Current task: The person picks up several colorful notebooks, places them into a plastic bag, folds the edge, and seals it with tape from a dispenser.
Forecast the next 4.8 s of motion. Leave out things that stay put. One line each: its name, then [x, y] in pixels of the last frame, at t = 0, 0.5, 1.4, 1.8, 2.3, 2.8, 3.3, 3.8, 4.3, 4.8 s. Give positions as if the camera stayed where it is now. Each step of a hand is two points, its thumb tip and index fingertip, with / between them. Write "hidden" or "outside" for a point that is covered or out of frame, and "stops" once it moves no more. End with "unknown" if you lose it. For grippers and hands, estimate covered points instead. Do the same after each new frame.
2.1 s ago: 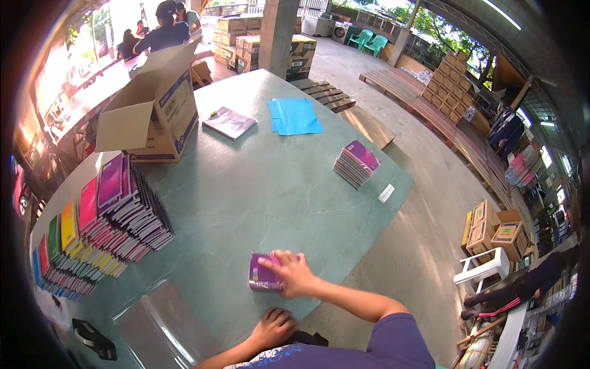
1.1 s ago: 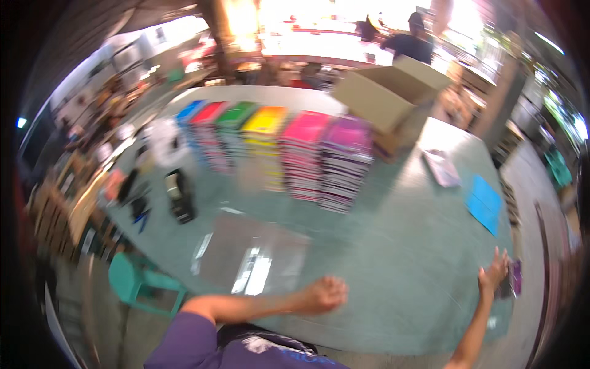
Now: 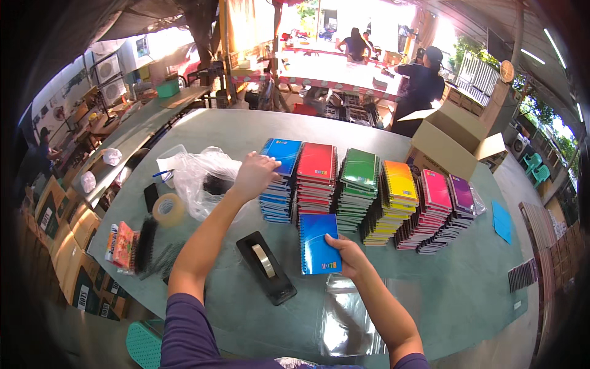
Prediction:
bunch of assorted color spiral notebooks: [319, 244] [341, 248] [367, 267] [377, 257] [393, 264] [412, 272] [420, 285] [443, 289] [441, 290] [418, 327]
left hand: [282, 177]/[279, 162] [324, 182]/[324, 172] [381, 241]/[381, 221] [383, 262]/[381, 249] [399, 263]/[403, 255] [404, 281]/[407, 272] [427, 273]/[431, 269] [450, 219]/[454, 211] [473, 212]/[474, 207] [403, 338]/[428, 327]
right hand: [329, 234]/[319, 235] [350, 253]/[340, 243] [378, 253]/[364, 252] [384, 255]/[372, 250] [404, 262]/[390, 258] [417, 269]/[403, 264] [441, 273]/[422, 270] [458, 280]/[445, 273] [455, 282]/[441, 279] [422, 308]/[404, 310]

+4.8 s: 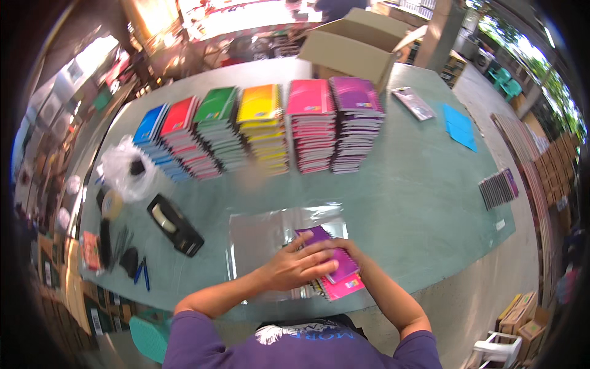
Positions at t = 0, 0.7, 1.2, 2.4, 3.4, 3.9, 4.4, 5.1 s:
bunch of assorted color spiral notebooks: [329, 262] [284, 266] [305, 264] [290, 254] [290, 255] stops
clear plastic wrapping sheet: [281, 249] [281, 249] [281, 249] [281, 249] [290, 255] stops
left hand: [314, 278]/[334, 263] [289, 284]/[271, 251] [297, 274]/[288, 250] [294, 281]/[291, 263] [293, 275]/[290, 264] [328, 293]/[321, 285] [334, 288]/[328, 288] [301, 301]/[295, 287]
right hand: [332, 237]/[318, 242] [279, 289]/[295, 248] [297, 279]/[310, 247] [325, 249]/[329, 237] [349, 249]/[354, 239] [331, 275]/[335, 284] [343, 275]/[340, 284] [332, 256]/[339, 264]

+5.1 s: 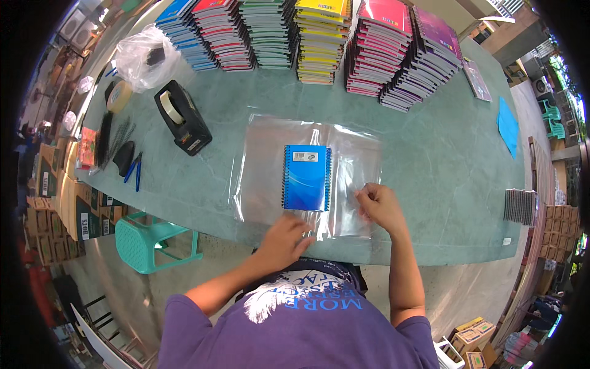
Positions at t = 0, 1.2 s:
clear plastic wrapping sheet: [309, 179] [310, 160]
left hand: [305, 234]/[304, 216] [328, 134]/[338, 131]
right hand: [356, 193]/[359, 204] [298, 206]/[306, 186]

